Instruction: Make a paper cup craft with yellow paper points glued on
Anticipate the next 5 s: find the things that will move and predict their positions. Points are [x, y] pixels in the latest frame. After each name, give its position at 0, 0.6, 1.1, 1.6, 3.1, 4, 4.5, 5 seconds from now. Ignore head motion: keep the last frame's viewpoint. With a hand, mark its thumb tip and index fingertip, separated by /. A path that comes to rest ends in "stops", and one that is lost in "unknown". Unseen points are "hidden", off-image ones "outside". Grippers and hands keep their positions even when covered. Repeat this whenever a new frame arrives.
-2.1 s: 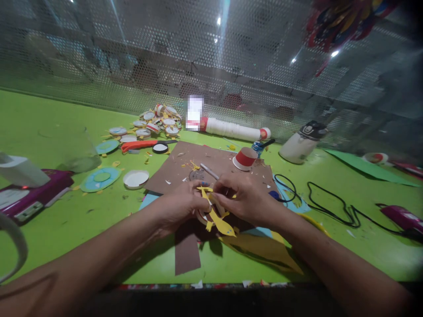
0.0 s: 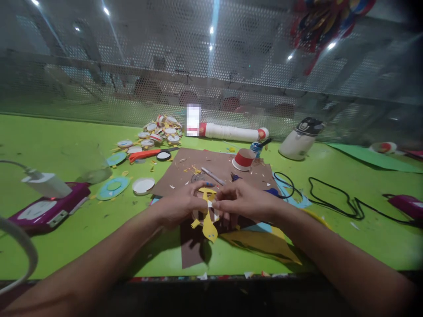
yellow paper turtle on white cup base: [208, 216] [204, 203] [208, 205] [210, 203] [202, 195] [205, 189] [192, 178] [181, 187]
blue hot glue gun: [254, 187] [254, 187] [254, 187] [254, 187] [254, 187] [254, 187] [247, 195] hidden
left hand: [214, 212]/[219, 187] [211, 197]/[207, 185] [215, 197]/[211, 181] [216, 195]/[212, 175] [207, 191]/[206, 174] [209, 183]/[211, 181] [196, 182]/[194, 173] [183, 188]/[178, 176]
right hand: [214, 205]/[216, 213] [207, 197]/[215, 193] [212, 182]/[216, 194] [216, 181]/[213, 190] [209, 211]/[212, 210] [210, 186]/[212, 198] [236, 187]/[240, 196] [229, 193]/[234, 198]

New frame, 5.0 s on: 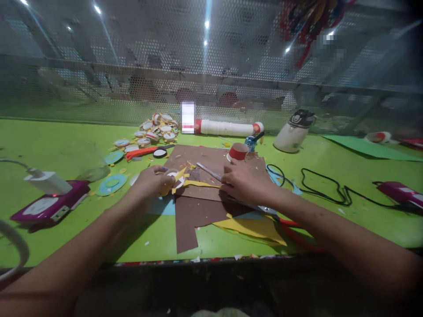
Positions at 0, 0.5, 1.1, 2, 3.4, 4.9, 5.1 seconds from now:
scissors with red and yellow handles: [276, 216] [276, 216] [276, 216] [279, 214] [265, 210] [275, 223] [277, 225]
long yellow paper strip: [200, 184] [200, 179] [222, 204] [222, 171] [213, 165] [211, 159] [211, 160]
blue hot glue gun: hidden hidden [239, 185] [249, 182] stops
left hand: [177, 181]/[173, 171] [175, 183]/[175, 178] [227, 197]/[222, 205] [220, 177]/[220, 180] [216, 171]/[214, 175] [217, 165]/[217, 168] [216, 165]/[218, 169]
right hand: [221, 185]/[226, 189] [225, 173]/[226, 177] [240, 177]/[230, 176] [298, 221]/[275, 205] [262, 223]/[251, 219] [273, 240]/[263, 231] [274, 242]/[262, 230]

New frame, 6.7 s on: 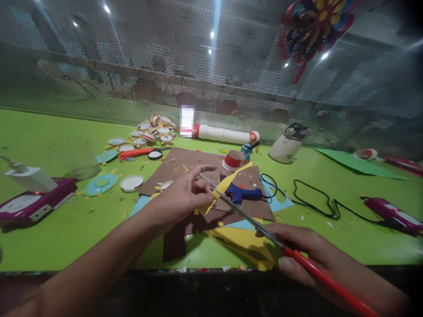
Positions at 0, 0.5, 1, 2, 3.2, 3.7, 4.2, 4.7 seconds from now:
scissors with red and yellow handles: [272, 239] [277, 243] [270, 191] [235, 179] [221, 194] [223, 193] [241, 203] [265, 215]
long yellow paper strip: [227, 182] [231, 194] [252, 187] [222, 184] stops
small yellow paper piece: hidden hidden [226, 212] [201, 155] [195, 153] [196, 153] [191, 160] [199, 171]
left hand: [218, 198]/[217, 171] [220, 203]/[222, 174] [237, 207]/[242, 173] [204, 158]/[205, 162] [198, 153]/[199, 155] [198, 153]/[201, 155] [199, 159]/[199, 166] [205, 170]/[202, 173]
right hand: [276, 261]/[259, 236] [277, 262]/[269, 261] [250, 209]/[246, 194] [228, 184]/[219, 186] [218, 198]/[209, 207] [220, 197]/[210, 206] unknown

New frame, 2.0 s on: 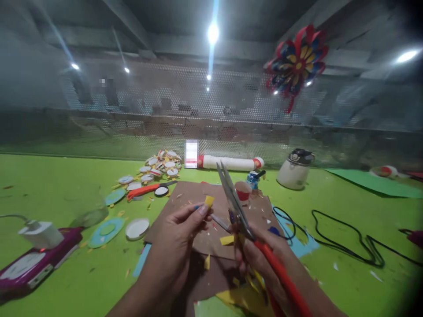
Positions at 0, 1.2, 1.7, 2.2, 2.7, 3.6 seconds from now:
scissors with red and yellow handles: [246, 229] [233, 249] [234, 247] [257, 263] [288, 284] [292, 289]
small yellow paper piece: [208, 203] [202, 202] [203, 202] [198, 210] [207, 224] [212, 228]
left hand: [211, 207]/[213, 209] [205, 203]/[206, 202] [204, 202]/[208, 202] [207, 209]/[207, 216] [213, 224]/[211, 227] [214, 228]/[212, 230]
right hand: [240, 240]/[229, 236] [231, 261]/[220, 262] [233, 259]/[222, 263] unknown

